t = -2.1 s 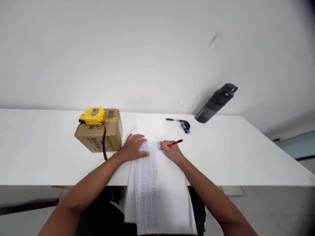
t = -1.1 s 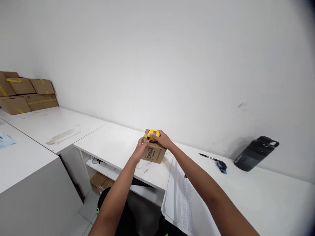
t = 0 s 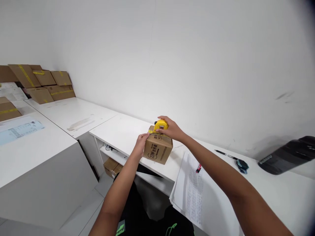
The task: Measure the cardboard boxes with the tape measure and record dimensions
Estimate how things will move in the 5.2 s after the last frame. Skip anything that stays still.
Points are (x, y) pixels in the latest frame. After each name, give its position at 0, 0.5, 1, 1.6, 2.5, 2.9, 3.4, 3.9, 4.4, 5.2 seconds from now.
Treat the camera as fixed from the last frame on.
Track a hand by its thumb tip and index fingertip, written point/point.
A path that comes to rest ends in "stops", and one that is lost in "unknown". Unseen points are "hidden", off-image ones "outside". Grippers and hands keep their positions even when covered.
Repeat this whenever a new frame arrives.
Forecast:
small cardboard box with yellow tape: (158, 146) (159, 144) (161, 147) (162, 143) (163, 144) (164, 142) (162, 147) (164, 149) (162, 143) (158, 151)
yellow tape measure: (161, 126) (166, 126) (152, 126) (180, 136) (187, 141) (182, 133) (160, 125) (156, 126) (189, 140) (183, 138)
left hand: (147, 131)/(149, 134) (153, 137)/(150, 133) (153, 137)/(151, 136) (154, 136)/(152, 134) (154, 136)/(153, 134) (159, 140)/(151, 137) (155, 133)/(154, 132) (154, 135)/(155, 134) (154, 134)/(154, 133) (145, 151)/(139, 142)
right hand: (158, 130)/(158, 118) (164, 130)/(165, 114) (150, 128)/(147, 118) (174, 139)/(172, 131) (182, 143)/(181, 135) (179, 133)/(179, 126) (157, 126)/(161, 112) (153, 129)/(153, 119) (186, 141)/(186, 131) (185, 133)/(186, 131)

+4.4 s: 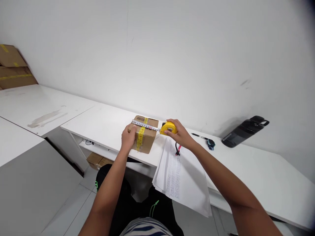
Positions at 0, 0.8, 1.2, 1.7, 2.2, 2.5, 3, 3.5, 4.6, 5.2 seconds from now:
small cardboard box with yellow tape: (144, 134) (140, 142) (137, 139) (144, 143) (141, 138) (142, 137) (142, 139) (136, 134) stops
yellow tape measure: (168, 128) (164, 127) (146, 130) (128, 127) (156, 126) (162, 126) (141, 126) (142, 165) (175, 150) (172, 146)
red pen: (179, 149) (179, 149) (179, 149) (179, 149) (179, 149) (179, 149) (179, 149) (179, 149) (197, 150) (196, 150)
left hand: (135, 126)/(135, 125) (127, 144)/(120, 136) (129, 133)/(122, 128) (131, 135)/(129, 129) (129, 134)/(126, 125) (130, 133)/(126, 125) (130, 133)/(121, 126) (139, 164)/(133, 149) (180, 150)/(176, 148) (176, 143)/(175, 143)
right hand: (165, 131)/(165, 121) (165, 123)/(166, 121) (142, 131)/(145, 123) (127, 131)/(124, 122) (154, 131)/(154, 121) (161, 131)/(161, 122) (138, 131)/(137, 118) (143, 173)/(140, 155) (191, 141)/(186, 146) (187, 145)/(188, 151)

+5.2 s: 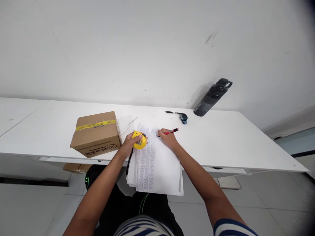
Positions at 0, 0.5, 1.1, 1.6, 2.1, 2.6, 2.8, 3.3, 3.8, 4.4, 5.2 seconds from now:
small cardboard box with yellow tape: (96, 134) (96, 134) (96, 134) (96, 134) (96, 134) (96, 134) (96, 134) (107, 144) (104, 143) (108, 140) (111, 145)
yellow tape measure: (139, 140) (141, 141) (140, 142) (138, 143) (141, 146) (132, 156) (95, 140) (70, 131) (114, 132) (94, 128) (91, 128)
red pen: (168, 132) (169, 132) (168, 132) (169, 132) (171, 135) (159, 141) (153, 145) (125, 160) stops
left hand: (142, 136)/(143, 135) (144, 137)/(144, 135) (143, 138)/(142, 135) (141, 138)/(142, 134) (142, 141)/(143, 134) (131, 178)/(127, 142) (70, 157)/(71, 130) (78, 144)/(82, 139) (76, 141)/(76, 131) (79, 140)/(77, 135) (81, 140)/(84, 138)
right hand: (158, 131)/(160, 137) (159, 131)/(161, 137) (158, 131)/(162, 137) (159, 131)/(162, 137) (159, 132)/(159, 137) (137, 175)/(132, 130) (87, 154)/(95, 128) (68, 140)/(70, 129) (112, 140)/(114, 131) (88, 133)/(97, 124) (87, 133)/(91, 123)

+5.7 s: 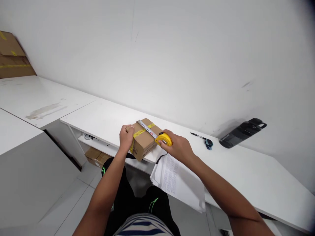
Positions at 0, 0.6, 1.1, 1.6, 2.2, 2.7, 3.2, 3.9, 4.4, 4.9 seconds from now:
small cardboard box with yellow tape: (145, 139) (142, 138) (136, 144) (135, 147) (136, 142) (136, 143) (140, 141) (146, 122) stops
yellow tape measure: (164, 140) (155, 116) (145, 129) (126, 125) (154, 134) (159, 138) (165, 135) (190, 148) (189, 164) hidden
red pen: (171, 149) (171, 149) (171, 149) (171, 149) (171, 149) (171, 149) (171, 149) (171, 149) (171, 149) (214, 137)
left hand: (132, 127)/(132, 127) (125, 130)/(126, 129) (124, 130)/(123, 131) (126, 135)/(123, 127) (126, 136)/(122, 126) (126, 136)/(122, 126) (133, 134)/(130, 126) (148, 120)/(141, 112) (189, 168)/(186, 162) unknown
right hand: (161, 141)/(161, 135) (152, 114)/(155, 109) (143, 127)/(144, 124) (125, 130)/(123, 121) (154, 140)/(151, 134) (159, 142)/(157, 137) (164, 140)/(162, 134) (183, 152)/(189, 141) (185, 138)/(182, 131) (193, 136)/(189, 139)

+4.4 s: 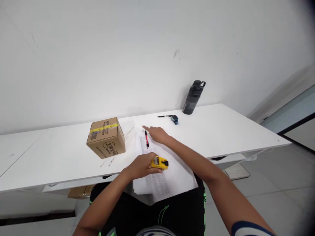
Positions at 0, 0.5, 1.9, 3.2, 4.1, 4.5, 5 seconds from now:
small cardboard box with yellow tape: (106, 138) (106, 138) (106, 138) (106, 138) (106, 138) (113, 147) (117, 146)
yellow tape measure: (159, 163) hidden (156, 154) hidden (127, 150) (88, 134) (89, 136)
red pen: (147, 139) (166, 130) (161, 134) (162, 134) (152, 141) (148, 144) (148, 144)
right hand: (149, 134)/(145, 129) (155, 128)/(155, 133) (152, 136)/(159, 142) (152, 136)/(158, 143) (130, 163)/(127, 143) (89, 139)/(89, 132) (91, 143)/(84, 133)

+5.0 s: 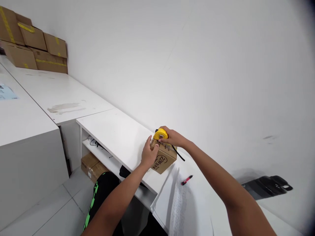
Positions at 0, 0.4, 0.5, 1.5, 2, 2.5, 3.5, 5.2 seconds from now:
small cardboard box with yellow tape: (164, 156) (164, 156) (164, 157) (163, 156) (163, 153) (163, 151) (158, 161) (159, 161)
yellow tape measure: (161, 134) (162, 135) (164, 136) (164, 136) (192, 154) (193, 152) (165, 136) (169, 142)
left hand: (156, 144)/(151, 136) (156, 144)/(153, 137) (157, 143)/(155, 138) (159, 143)/(157, 136) (159, 142)/(158, 136) (161, 141)/(159, 135) (157, 142)/(151, 142) (162, 153)/(144, 142)
right hand: (160, 140)/(158, 129) (163, 141)/(160, 133) (165, 142)/(163, 134) (165, 142)/(165, 134) (191, 159)/(190, 151) (192, 159)/(191, 151) (163, 138)/(167, 134) (167, 144)/(170, 138)

